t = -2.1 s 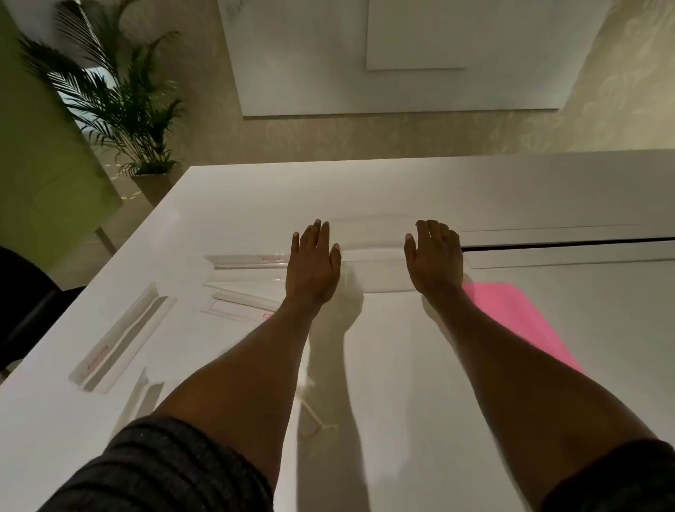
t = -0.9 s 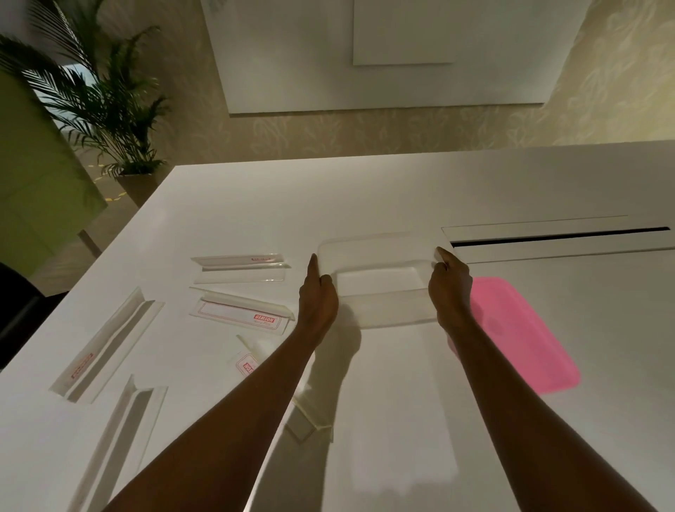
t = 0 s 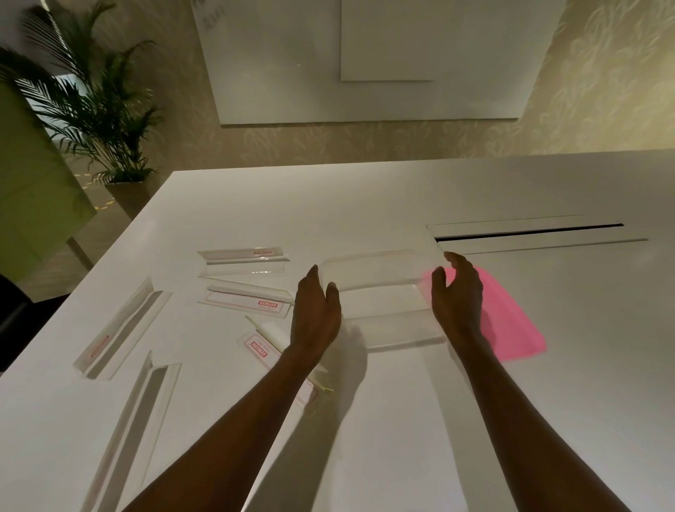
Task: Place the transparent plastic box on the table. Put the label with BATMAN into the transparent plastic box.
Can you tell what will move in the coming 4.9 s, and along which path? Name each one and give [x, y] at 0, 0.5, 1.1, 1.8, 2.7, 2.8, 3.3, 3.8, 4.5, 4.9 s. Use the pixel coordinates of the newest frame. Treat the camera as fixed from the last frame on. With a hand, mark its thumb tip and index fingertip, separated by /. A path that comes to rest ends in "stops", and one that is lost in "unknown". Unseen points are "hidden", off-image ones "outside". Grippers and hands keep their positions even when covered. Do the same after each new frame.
BATMAN label: [244, 261] [244, 261] [244, 261] [241, 256] [239, 249] [241, 253] [258, 277] [303, 288] [374, 274] [381, 289]
left hand: [327, 285]/[314, 267] [284, 263]/[280, 248] [219, 244]/[214, 231] [220, 252]/[228, 259] [209, 265]/[216, 246] [221, 273]/[220, 248] [237, 300]/[254, 278] [282, 313]/[295, 277] [360, 288]/[357, 262] [364, 300]/[356, 279]
right hand: [441, 269]/[445, 255] [371, 248]/[369, 238] [263, 235]/[264, 231] [270, 252]/[262, 258] [256, 230]/[273, 233] [264, 236]/[280, 236] [303, 262]/[315, 246] [346, 289]/[349, 246] [399, 291]/[395, 272] [402, 295]/[394, 272]

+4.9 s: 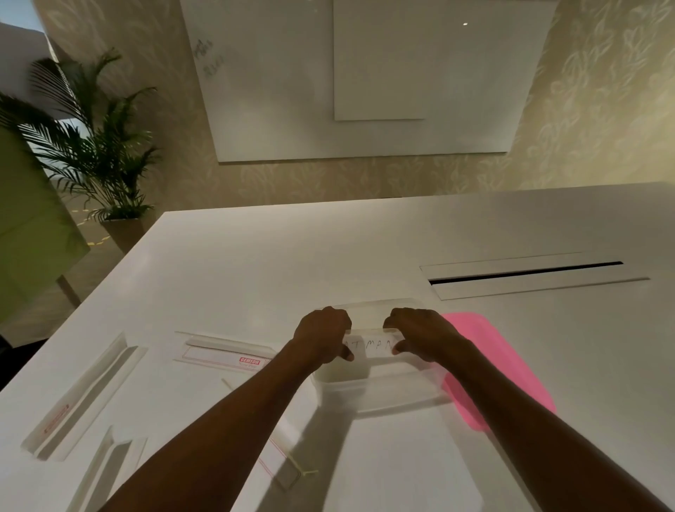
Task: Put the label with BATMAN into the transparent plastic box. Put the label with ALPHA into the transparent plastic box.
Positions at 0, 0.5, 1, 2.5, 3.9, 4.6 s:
ALPHA label: [224, 354] [224, 354] [224, 354] [223, 353] [213, 299] [282, 328]
left hand: [352, 356]/[345, 331] [344, 340]/[342, 333] [340, 334]/[342, 335] [211, 339]/[221, 327] [218, 315]/[217, 318] [218, 327]/[231, 294]
right hand: [395, 348]/[386, 322] [397, 338]/[395, 331] [394, 342]/[398, 341] [236, 343]/[247, 341] [268, 287]/[278, 287] [323, 315]/[330, 309]

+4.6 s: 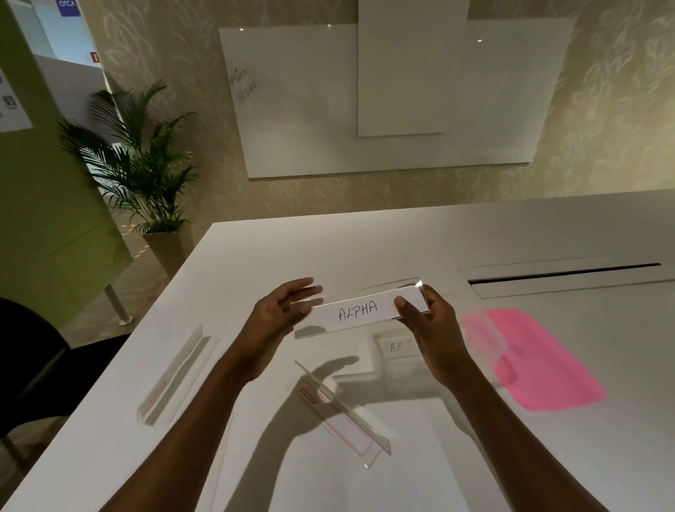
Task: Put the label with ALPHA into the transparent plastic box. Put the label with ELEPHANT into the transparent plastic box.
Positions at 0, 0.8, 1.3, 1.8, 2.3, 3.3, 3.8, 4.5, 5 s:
ALPHA label: [359, 310] [423, 315] [429, 350] [430, 360] stops
ELEPHANT label: [176, 376] [176, 376] [176, 376] [176, 376] [176, 376] [176, 376] [177, 363] [189, 346] [221, 319]
left hand: [311, 306]/[311, 283] [403, 330]/[399, 302] [415, 356]/[406, 335] [409, 354]/[403, 347] [405, 347]/[405, 348] [187, 343]/[190, 348] [168, 375]/[164, 365] [152, 354]/[163, 354] [179, 320]/[194, 321]
right hand: [397, 297]/[397, 295] [449, 332]/[445, 307] [452, 350]/[446, 332] [457, 345]/[454, 344] [460, 343]/[456, 342] [236, 328]/[240, 329] [174, 336]/[186, 354] [206, 333]/[210, 336] [243, 315]/[248, 321]

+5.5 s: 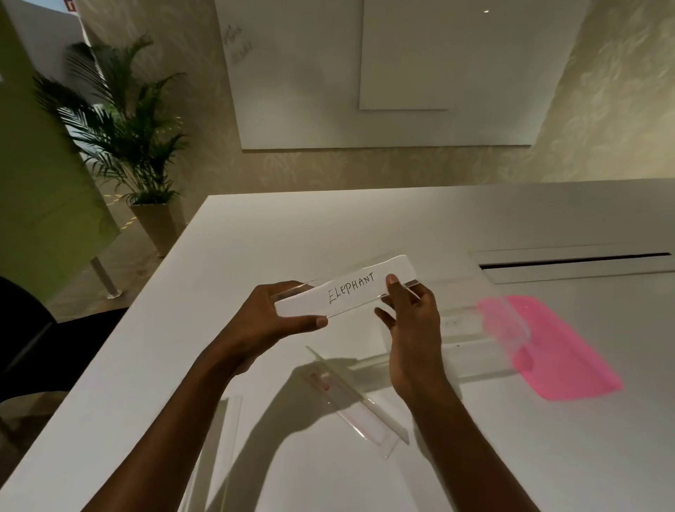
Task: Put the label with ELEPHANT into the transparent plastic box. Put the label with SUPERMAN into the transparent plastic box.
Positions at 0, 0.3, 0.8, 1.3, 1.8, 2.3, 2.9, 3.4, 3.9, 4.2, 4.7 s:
ELEPHANT label: [349, 288] [434, 287] [481, 279] [470, 309] [470, 313] [480, 317] [444, 324] stops
SUPERMAN label: [355, 403] [355, 403] [355, 403] [355, 403] [355, 403] [355, 403] [355, 403] [355, 403] [350, 399] [340, 387] [329, 400]
left hand: [328, 321]/[327, 292] [389, 319]/[385, 291] [434, 303]/[416, 274] [434, 328]/[420, 303] [421, 317]/[411, 301] [414, 312]/[412, 306] [424, 290]/[419, 295] [356, 300]/[357, 306] [319, 355]/[316, 362] [337, 362]/[323, 369] [314, 375]/[315, 374]
right hand: [393, 282]/[398, 282] [451, 278]/[454, 261] [476, 294]/[483, 279] [460, 320]/[463, 301] [462, 311]/[461, 300] [468, 309]/[468, 305] [467, 302]/[467, 303] [416, 306]/[417, 314] [362, 379]/[360, 373] [353, 398]/[346, 381] [338, 395]/[331, 378]

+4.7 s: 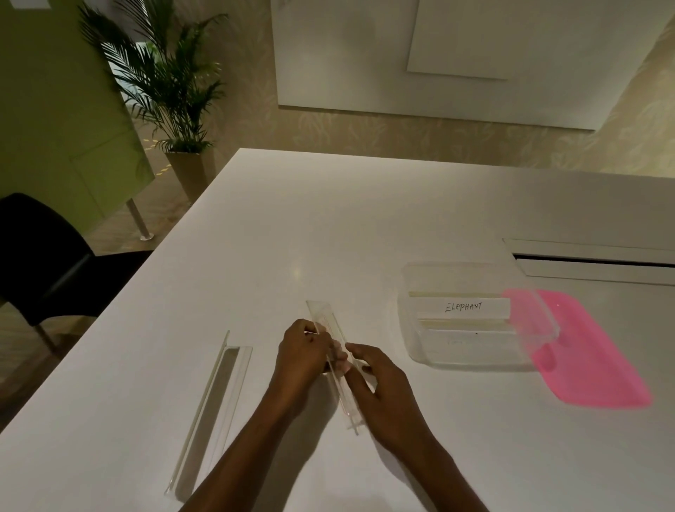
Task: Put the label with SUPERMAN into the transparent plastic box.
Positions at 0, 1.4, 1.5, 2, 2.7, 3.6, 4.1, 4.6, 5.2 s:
SUPERMAN label: [337, 364] [385, 350] [395, 345] [473, 327] [493, 283] [468, 330] stops
left hand: [326, 338]/[327, 338] [353, 313]/[376, 336] [376, 331]/[388, 335] [441, 369]/[446, 320] [475, 290]/[476, 261] [455, 329]/[445, 304] [449, 310]/[448, 307] [457, 301]/[444, 288] [368, 280]/[369, 275]
right hand: [347, 362]/[342, 344] [434, 330]/[436, 302] [443, 333]/[453, 302] [535, 328]/[538, 286] [515, 303]/[515, 274] [488, 330]/[484, 309] [496, 317]/[493, 312] [507, 297]/[502, 301] [437, 279]/[433, 282]

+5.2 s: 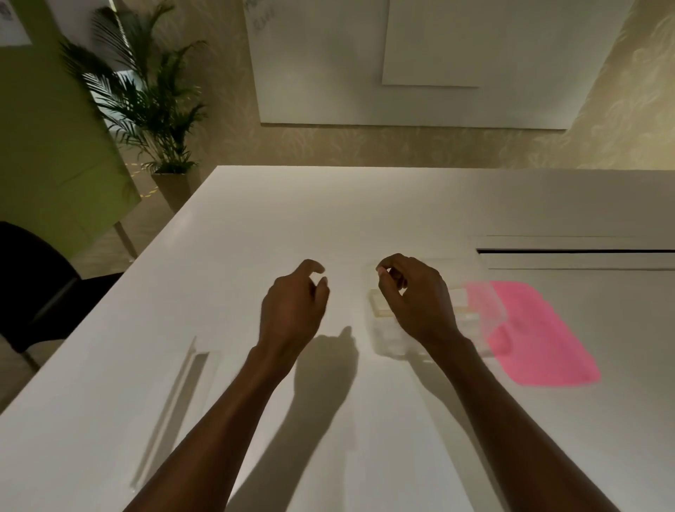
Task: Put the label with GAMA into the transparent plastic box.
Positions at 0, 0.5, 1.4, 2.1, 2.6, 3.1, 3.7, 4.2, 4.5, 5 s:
GAMA label: [176, 412] [176, 412] [197, 404] [261, 359] [300, 346] [368, 360] [438, 333] [440, 277] [433, 276] [422, 295]
left hand: [321, 278]/[322, 273] [184, 342]/[179, 327] [175, 378]/[187, 358] [198, 346]/[217, 344] [256, 361]/[254, 341] [333, 377]/[327, 346] [418, 354]/[411, 308] [418, 289]/[421, 252] [420, 279]/[420, 250] [409, 296]/[405, 273]
right hand: [384, 272]/[380, 276] [227, 331]/[224, 332] [209, 356]/[206, 362] [293, 350]/[294, 360] [337, 345]/[361, 340] [420, 353]/[429, 322] [494, 331]/[495, 299] [468, 288]/[469, 257] [452, 286]/[452, 262] [453, 294]/[443, 278]

